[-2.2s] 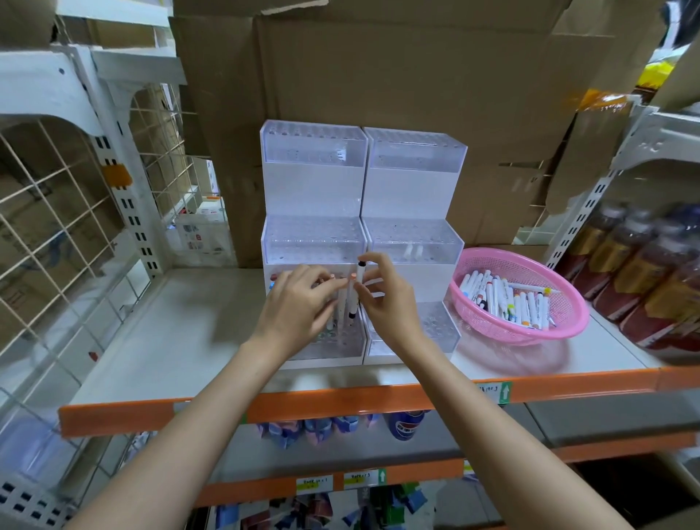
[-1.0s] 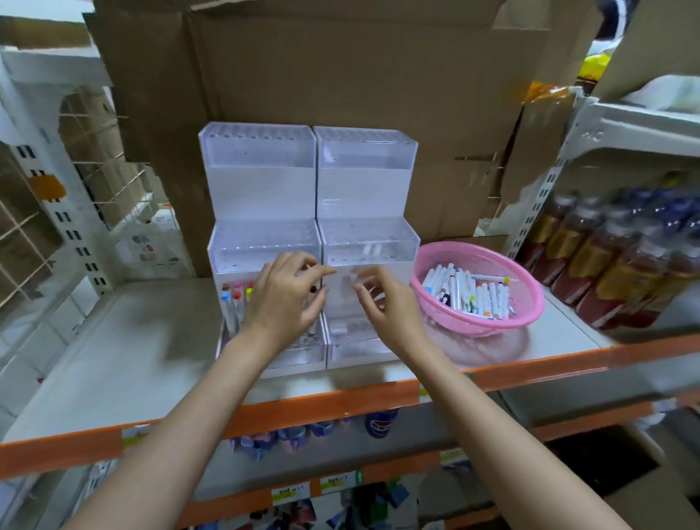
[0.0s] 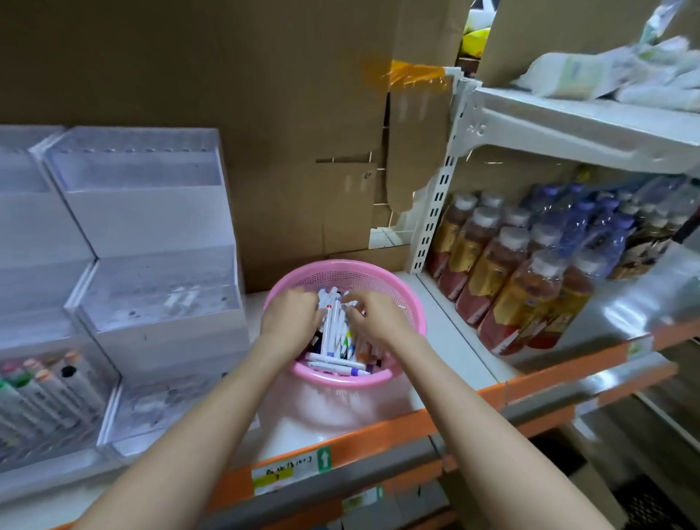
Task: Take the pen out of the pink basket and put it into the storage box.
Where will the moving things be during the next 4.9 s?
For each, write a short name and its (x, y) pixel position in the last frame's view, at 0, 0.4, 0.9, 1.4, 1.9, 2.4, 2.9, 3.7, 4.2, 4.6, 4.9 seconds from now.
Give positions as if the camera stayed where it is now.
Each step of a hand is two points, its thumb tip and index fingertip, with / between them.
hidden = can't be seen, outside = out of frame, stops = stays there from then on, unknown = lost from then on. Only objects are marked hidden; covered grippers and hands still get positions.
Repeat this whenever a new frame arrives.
white marker with reddish-brown cap: hidden hidden (325, 304) (319, 293) (305, 286) (114, 330) outside outside outside outside outside
white marker with dark blue cap: hidden hidden hidden (351, 294) (328, 290) (159, 328) outside outside outside outside outside
left hand: (322, 306)/(312, 308) (323, 322)/(313, 316) (322, 319)/(317, 313) (319, 310)/(323, 270) (312, 294)/(316, 238) (128, 328)/(89, 264) outside outside outside outside outside
right hand: (348, 305)/(340, 298) (352, 317)/(346, 315) (342, 307)/(354, 325) (349, 290)/(346, 285) (326, 290)/(329, 248) (154, 319)/(149, 271) outside outside outside outside outside

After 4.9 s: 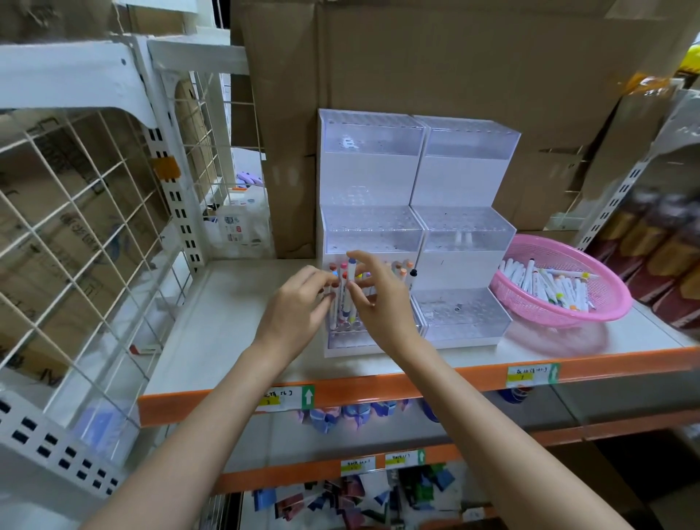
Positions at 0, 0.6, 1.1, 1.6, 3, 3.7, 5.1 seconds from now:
white marker with dark blue cap: (348, 290) (345, 306) (346, 304) (346, 304) hidden hidden hidden
white marker with blue-grey cap: hidden hidden hidden hidden hidden (532, 262) (374, 272)
white marker with lime-yellow cap: hidden hidden hidden hidden hidden (551, 259) (394, 266)
left hand: (329, 295)/(336, 281) (326, 303)/(328, 284) (334, 300)/(343, 271) (450, 292)/(436, 269) (522, 272)/(515, 270) (517, 276)/(519, 280) (381, 262)/(376, 234)
right hand: (349, 281)/(348, 254) (349, 292)/(349, 286) (355, 283)/(359, 271) (462, 273)/(461, 260) (539, 278)/(566, 281) (550, 262)/(549, 257) (387, 264)/(392, 227)

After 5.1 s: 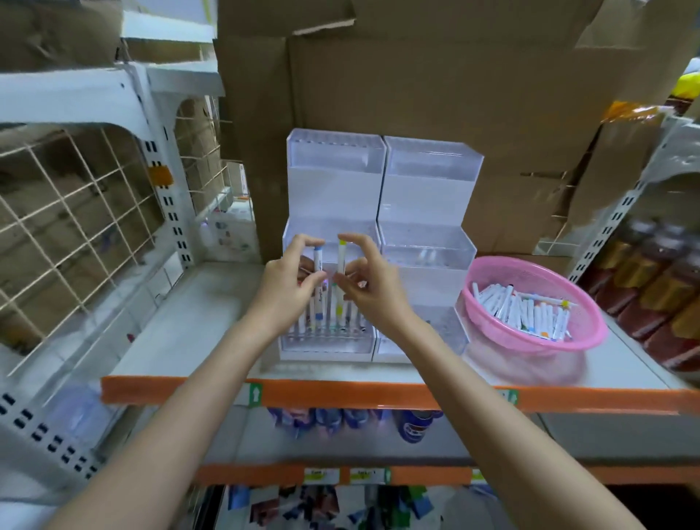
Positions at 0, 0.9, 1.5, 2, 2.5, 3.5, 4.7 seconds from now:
white marker with blue-grey cap: (318, 280) (304, 298) (303, 305) (296, 310) hidden hidden hidden
white marker with lime-yellow cap: (340, 275) (327, 288) (328, 291) (327, 294) (323, 299) (320, 315) (323, 317)
left hand: (326, 270)/(323, 244) (317, 279)/(315, 271) (316, 289)/(316, 282) (304, 303)/(309, 289) (302, 301)/(307, 290) (300, 304)/(311, 286) (523, 322)/(521, 301)
right hand: (334, 273)/(340, 238) (323, 279)/(328, 257) (325, 282)/(329, 259) (327, 288)/(328, 264) (323, 290)/(321, 271) (321, 299)/(325, 290) (537, 314)/(538, 290)

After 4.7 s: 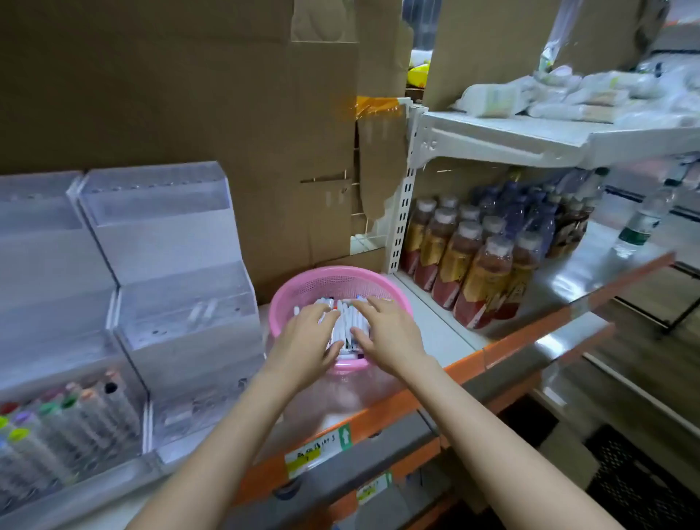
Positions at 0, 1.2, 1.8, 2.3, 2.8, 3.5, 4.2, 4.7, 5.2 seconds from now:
white marker with black cap: hidden (328, 312) (336, 295) (257, 312) (66, 377) (42, 419) (33, 425) (32, 435) (42, 430)
white marker with yellow cap: hidden (353, 303) (350, 289) (280, 305) (103, 359) (64, 405) (51, 418) (62, 410) (60, 415)
left hand: (338, 343)/(334, 318) (326, 323)/(321, 323) (334, 303)/(346, 265) (262, 320)/(262, 278) (78, 379)/(58, 327) (50, 417)/(39, 368) (41, 416)/(18, 378) (36, 416)/(23, 391) (43, 415)/(34, 395)
right hand: (352, 327)/(350, 299) (359, 315)/(351, 289) (354, 302)/(341, 258) (287, 319)/(276, 266) (106, 375)/(91, 310) (71, 408)/(49, 366) (68, 417)/(23, 383) (77, 411)/(43, 372) (78, 412)/(36, 375)

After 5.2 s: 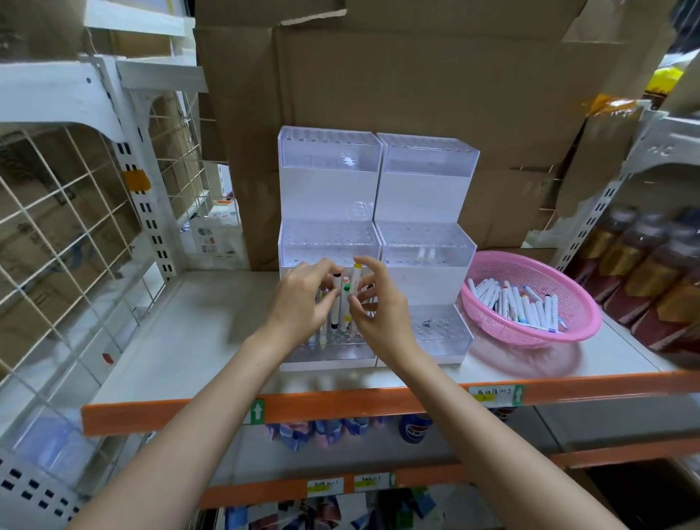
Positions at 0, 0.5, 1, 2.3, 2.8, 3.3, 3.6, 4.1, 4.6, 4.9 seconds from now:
white marker with black cap: (336, 301) (335, 307) (334, 319) stops
white marker with yellow cap: (352, 293) (352, 291) (353, 296) (347, 312) (347, 318) stops
left hand: (336, 291)/(339, 276) (336, 299)/(339, 283) (326, 319)/(335, 299) (312, 314)/(327, 296) (313, 311)/(327, 295) (384, 300)/(387, 285) (468, 317)/(464, 303) (502, 291)/(492, 282) (482, 286)/(484, 286) (486, 289)/(487, 281)
right hand: (352, 297)/(352, 261) (351, 296)/(351, 261) (353, 302)/(352, 265) (347, 311)/(344, 284) (346, 311)/(347, 293) (398, 310)/(397, 288) (477, 313)/(480, 290) (531, 299)/(527, 292) (520, 292)/(517, 296) (514, 290)/(527, 294)

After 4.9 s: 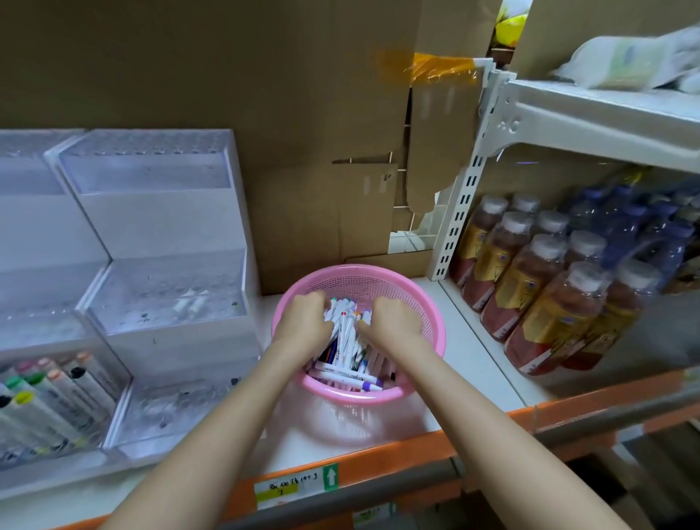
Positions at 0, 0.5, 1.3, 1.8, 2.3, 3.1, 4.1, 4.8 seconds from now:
white marker with green cap: hidden (329, 316) (333, 297) (255, 310) (33, 369) outside (22, 425) (35, 430)
white marker with pale cap: hidden (367, 313) (352, 317) (290, 305) (106, 352) (57, 388) (62, 394) (65, 400)
left hand: (324, 320)/(328, 308) (325, 320)/(331, 302) (341, 304)/(342, 264) (268, 299)/(259, 257) (61, 339)/(44, 314) (27, 370)/(8, 364) (55, 396)/(37, 389) (28, 413)/(45, 385)
right hand: (362, 316)/(376, 320) (357, 312)/(380, 320) (347, 304)/(346, 297) (284, 285)/(288, 268) (103, 330)/(95, 308) (55, 365)/(56, 347) (53, 372)/(66, 349) (69, 376)/(66, 357)

